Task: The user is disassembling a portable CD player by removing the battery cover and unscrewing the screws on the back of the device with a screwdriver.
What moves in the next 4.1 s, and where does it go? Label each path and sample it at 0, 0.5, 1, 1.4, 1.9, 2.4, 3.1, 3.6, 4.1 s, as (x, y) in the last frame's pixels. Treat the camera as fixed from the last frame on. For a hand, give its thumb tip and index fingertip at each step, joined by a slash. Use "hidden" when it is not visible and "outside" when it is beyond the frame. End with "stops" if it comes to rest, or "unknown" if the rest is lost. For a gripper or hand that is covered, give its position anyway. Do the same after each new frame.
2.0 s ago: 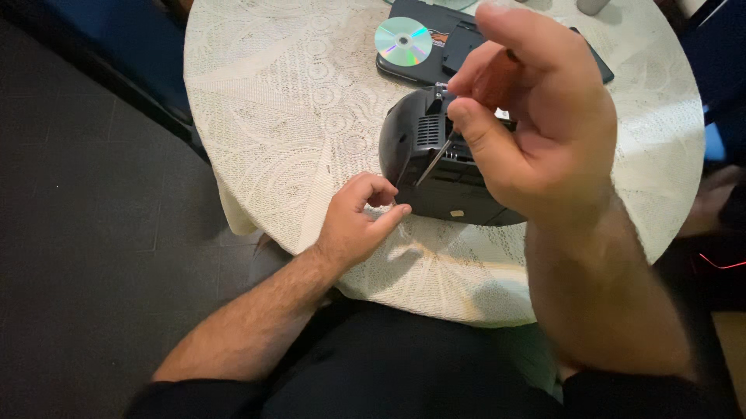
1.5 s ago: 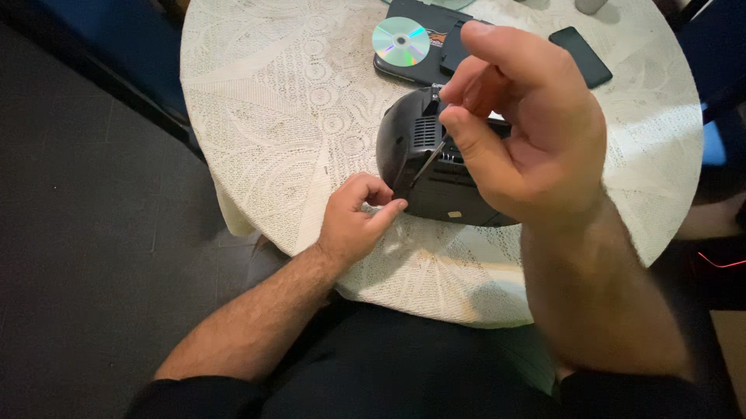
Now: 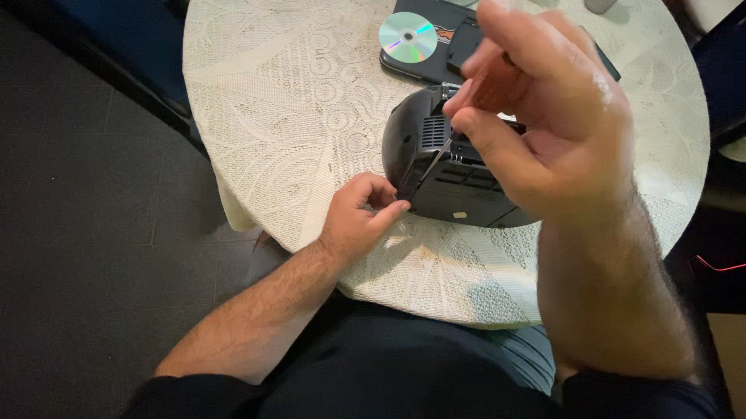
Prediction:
red-handled screwdriver: (473, 109) (475, 105) (477, 109) (486, 117) (478, 160) (589, 244) (653, 258) (610, 222) outside
black portable CD player: (457, 165) (457, 165) (457, 165) (457, 165) (457, 165) (457, 165) (457, 165) (547, 155) (493, 154)
small screw: hidden hidden hidden (417, 187) (406, 211) hidden hidden hidden hidden
left hand: (403, 204)/(389, 201) (404, 204)/(390, 199) (404, 205)/(391, 199) (404, 204)/(389, 202) (413, 218)/(408, 202) (337, 186)/(340, 190) (354, 174)/(346, 139) (438, 184)/(439, 112) (417, 164)/(394, 95)
right hand: (461, 108)/(488, 10) (448, 109)/(498, 15) (479, 113)/(504, 19) (485, 125)/(521, 30) (478, 168)/(508, 95) (599, 253)/(709, 218) (644, 243)/(686, 213) (597, 214)/(592, 193) outside

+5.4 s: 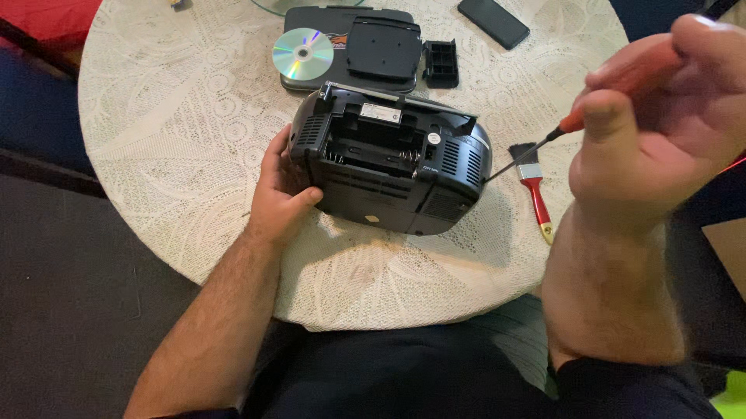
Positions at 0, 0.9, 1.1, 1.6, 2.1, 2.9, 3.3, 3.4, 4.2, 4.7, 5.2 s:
red-handled screwdriver: (576, 120) (558, 120) (554, 126) (551, 132) (556, 133) (570, 142) (568, 122) (570, 122) (560, 128) (569, 125) (575, 120)
black portable CD player: (387, 158) (394, 159) (391, 160) (388, 162) (392, 165) (403, 165) (389, 160) stops
left hand: (316, 193)/(290, 124) (359, 196)/(337, 148) (357, 187)/(334, 150) (352, 190)/(329, 153) (358, 182)/(336, 151) (324, 162)/(320, 90) (319, 196)/(302, 101) (319, 194)/(302, 102) (322, 195)/(305, 104) (318, 195)/(303, 103) (318, 199)/(301, 105)
right hand: (595, 95)/(683, 29) (619, 64)/(602, 57) (633, 61)/(601, 67) (645, 87)/(583, 81) (635, 97)/(608, 81) (627, 109)/(606, 81) (639, 78)/(614, 65) (637, 103)/(616, 69) (650, 71)/(622, 70) (645, 84)/(636, 63) (639, 79)/(635, 59)

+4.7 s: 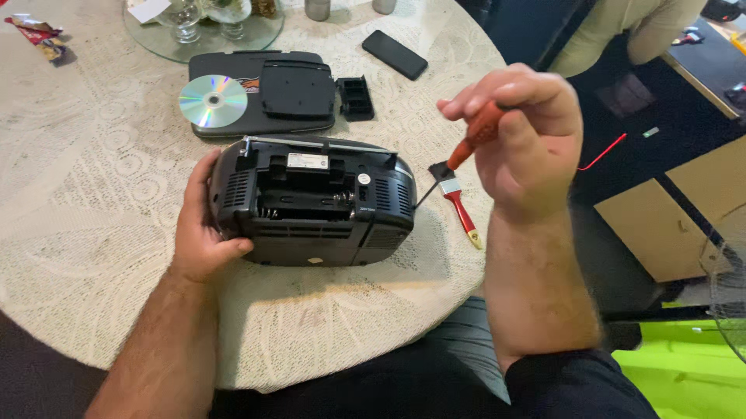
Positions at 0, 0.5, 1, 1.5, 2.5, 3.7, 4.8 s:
red-handled screwdriver: (462, 152) (466, 148) (460, 146) (454, 147) (452, 141) (448, 138) (449, 127)
right hand: (510, 116)/(501, 98) (505, 111)/(499, 95) (493, 116)/(495, 89) (486, 117)/(491, 86) (474, 108)/(483, 80) (491, 123)/(480, 77) (482, 84)/(482, 51)

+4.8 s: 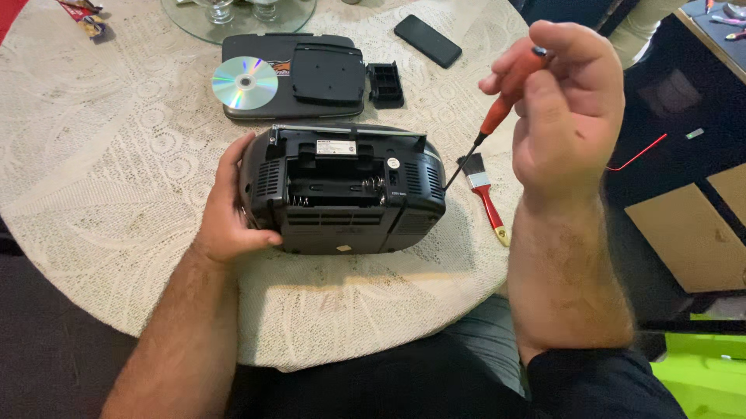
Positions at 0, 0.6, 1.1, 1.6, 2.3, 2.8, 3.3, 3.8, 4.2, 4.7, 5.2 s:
red-handled screwdriver: (494, 119) (498, 116) (524, 115) (524, 111) (519, 124) (524, 135) (521, 128) (586, 90) (568, 105) (589, 113) (487, 111)
black portable CD player: (342, 190) (346, 190) (367, 191) (365, 190) (365, 187) (363, 186) (362, 186) (362, 186) (363, 185) (364, 188) (363, 196)
left hand: (278, 240)/(251, 135) (291, 238)/(256, 140) (307, 253)/(275, 146) (299, 251)/(273, 144) (295, 233)/(266, 142) (291, 221)/(263, 144) (288, 220)/(265, 146) (286, 219)/(264, 145) (288, 220)/(265, 145) (297, 226)/(270, 144) (301, 262)/(275, 162)
right hand: (534, 74)/(539, 37) (535, 81)/(529, 43) (552, 61)/(559, 53) (567, 67)/(572, 21) (544, 87)/(576, 41) (571, 99)/(562, 65) (553, 91)/(566, 47) (652, 31)/(630, 33) (626, 44)/(628, 29) (668, 72)/(680, 27) (570, 123)/(514, 73)

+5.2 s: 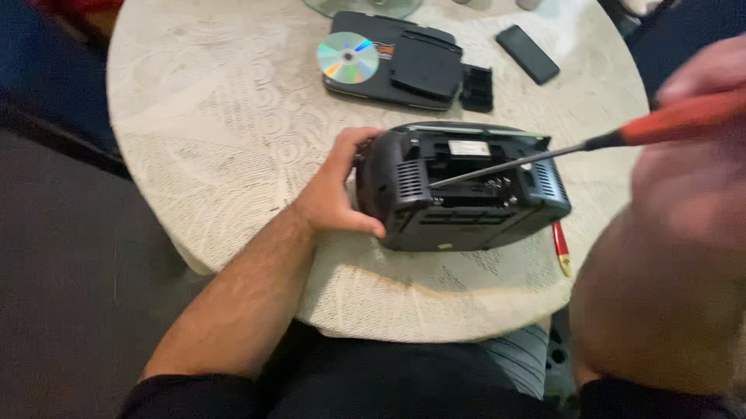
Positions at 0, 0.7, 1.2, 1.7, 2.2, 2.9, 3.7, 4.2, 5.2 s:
red-handled screwdriver: (643, 130) (465, 118) (398, 125) (401, 124) (401, 114) (408, 119) (399, 121) (404, 128) (397, 145)
black portable CD player: (460, 186) (429, 184) (425, 184) (423, 182) (429, 179) (456, 191) (456, 191) (456, 191) (463, 189)
left hand: (380, 234)/(380, 132) (372, 182)/(380, 131) (375, 183)/(379, 133) (362, 180)/(379, 149) (380, 181)/(391, 173) (400, 165)/(400, 162) (392, 146)/(407, 120) (405, 153)/(406, 157) (367, 157)/(414, 169)
right hand: outside/(683, 99) (524, 83)/(530, 30) (419, 84)/(439, 46) (439, 88)/(438, 35) (437, 70)/(459, 18) (430, 86)/(442, 25) (409, 90)/(419, 37) (413, 102)/(413, 57) (429, 100)/(407, 86)

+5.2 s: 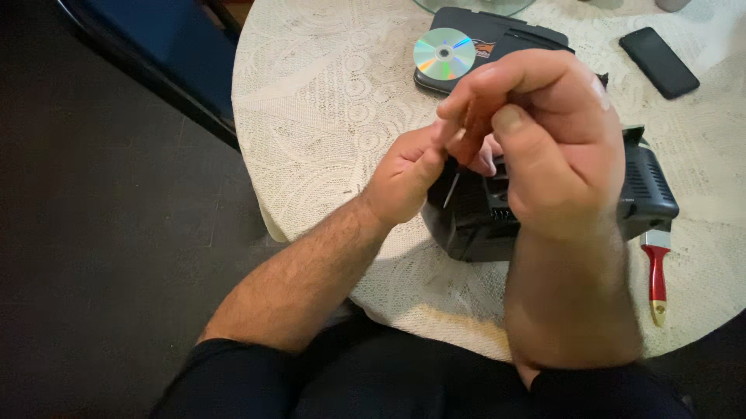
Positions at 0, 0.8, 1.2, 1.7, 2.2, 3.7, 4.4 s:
red-handled screwdriver: (466, 145) (473, 143) (482, 140) (474, 135) (481, 142) (460, 130) (464, 157)
black portable CD player: (530, 198) (532, 197) (535, 197) (529, 195) (543, 194) (548, 205) (542, 203)
left hand: (434, 154)/(482, 172) (447, 162)/(485, 172) (472, 167)/(503, 153) (470, 151)/(491, 148) (481, 162)/(494, 152) (473, 170)/(443, 170) (470, 240)/(454, 166)
right hand: (504, 103)/(484, 88) (487, 97)/(495, 85) (536, 98)/(501, 72) (501, 149)/(521, 37) (581, 219)/(593, 125) (432, 112)/(439, 83) (490, 107)/(464, 101)

